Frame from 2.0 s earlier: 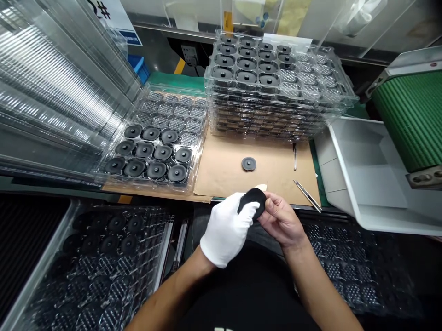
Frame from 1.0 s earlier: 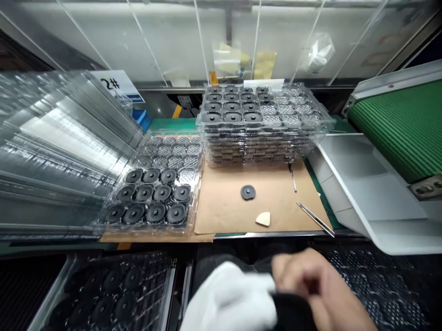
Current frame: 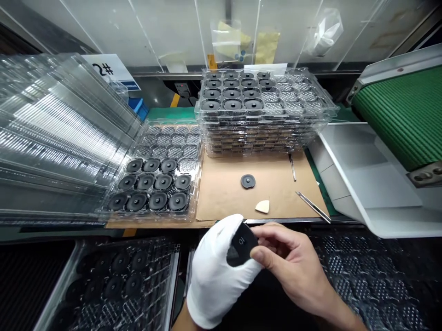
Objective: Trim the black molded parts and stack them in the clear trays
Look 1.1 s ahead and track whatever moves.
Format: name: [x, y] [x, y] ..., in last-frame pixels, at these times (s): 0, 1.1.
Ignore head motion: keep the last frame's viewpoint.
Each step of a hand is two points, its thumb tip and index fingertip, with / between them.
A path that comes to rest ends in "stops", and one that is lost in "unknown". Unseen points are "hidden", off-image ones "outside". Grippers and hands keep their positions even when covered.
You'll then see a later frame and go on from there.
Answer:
black molded disc: [241, 244] [225, 156]
left hand: [255, 254]/[240, 219] [194, 143]/[245, 137]
right hand: [253, 254]/[247, 235] [266, 237]/[261, 223]

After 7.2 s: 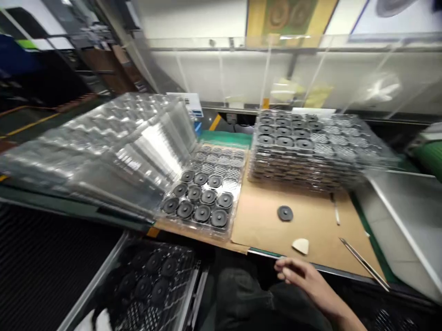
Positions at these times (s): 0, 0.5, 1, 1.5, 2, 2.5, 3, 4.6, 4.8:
black molded disc: [285, 213] [284, 218] [278, 230] [269, 247] [278, 259] [283, 265] [282, 262] [293, 290] [289, 278]
cream wedge-shaped sponge: [300, 246] [303, 244] [307, 242] [310, 264] [301, 268] [303, 266] [304, 282] [311, 280] [299, 280]
right hand: [284, 266]/[277, 263] [281, 228]/[278, 209] [298, 245]/[297, 228] [307, 271]/[305, 262] [304, 274]/[297, 261] [308, 272]/[300, 263] [310, 292]/[301, 278] [328, 285]/[310, 281] [312, 279]/[294, 275]

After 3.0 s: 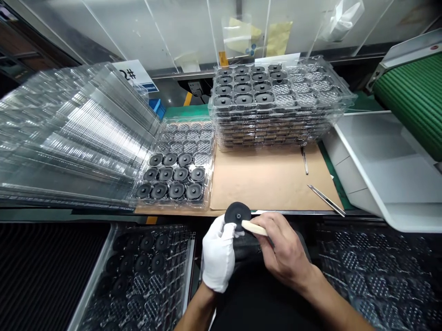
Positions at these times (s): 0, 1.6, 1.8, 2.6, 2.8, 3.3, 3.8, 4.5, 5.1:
black molded disc: [238, 216] [244, 235] [241, 227] [228, 198] [223, 195] [231, 201] [238, 206] [233, 199] [232, 199]
cream wedge-shaped sponge: [254, 227] [259, 224] [249, 226] [235, 230] [253, 214] [249, 210] [254, 198] [246, 218] [252, 209]
left hand: [232, 221]/[235, 216] [239, 214]/[236, 205] unknown
right hand: [261, 233]/[250, 224] [274, 224]/[257, 225] [262, 223]/[245, 224] [247, 231]/[236, 225] [256, 220]/[248, 212] [261, 213]/[249, 206] [265, 203]/[257, 196] [255, 220]/[247, 214] [257, 216]/[251, 208]

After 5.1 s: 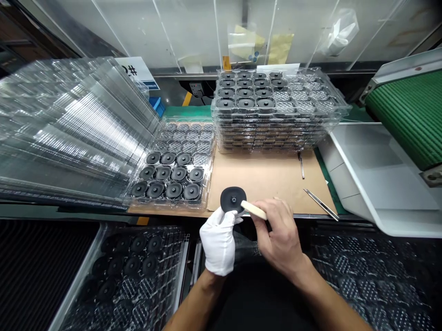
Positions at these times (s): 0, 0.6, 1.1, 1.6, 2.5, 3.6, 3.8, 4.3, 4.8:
black molded disc: [233, 200] [238, 213] [248, 242] [248, 232] [238, 211] [244, 213] stops
cream wedge-shaped sponge: [253, 210] [254, 212] [244, 226] [247, 219] [267, 207] [267, 189] stops
left hand: [234, 209]/[235, 203] [228, 211]/[233, 203] [240, 227]/[252, 225] [238, 220]/[245, 216] [233, 215]/[237, 211] [242, 222]/[242, 213] [243, 221]/[239, 205] [245, 219]/[237, 196] [246, 220]/[246, 202]
right hand: [257, 217]/[252, 209] [263, 216]/[253, 210] [256, 217]/[241, 217] [261, 219]/[248, 216] [265, 212]/[261, 205] [243, 237]/[246, 200] [248, 232]/[249, 202] [253, 230]/[243, 204] [251, 217]/[249, 205]

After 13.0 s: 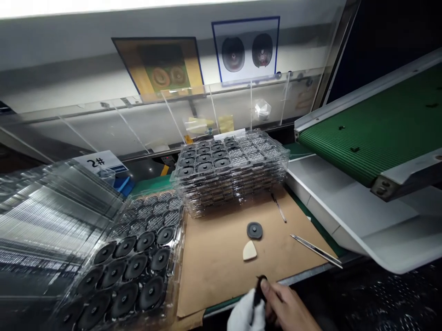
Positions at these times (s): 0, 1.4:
cream wedge-shaped sponge: [249, 251] [264, 260]
black molded disc: [260, 291] [233, 293]
left hand: [253, 290]/[251, 283] [231, 297]/[231, 297]
right hand: [260, 280]/[262, 299] [265, 258]/[266, 260]

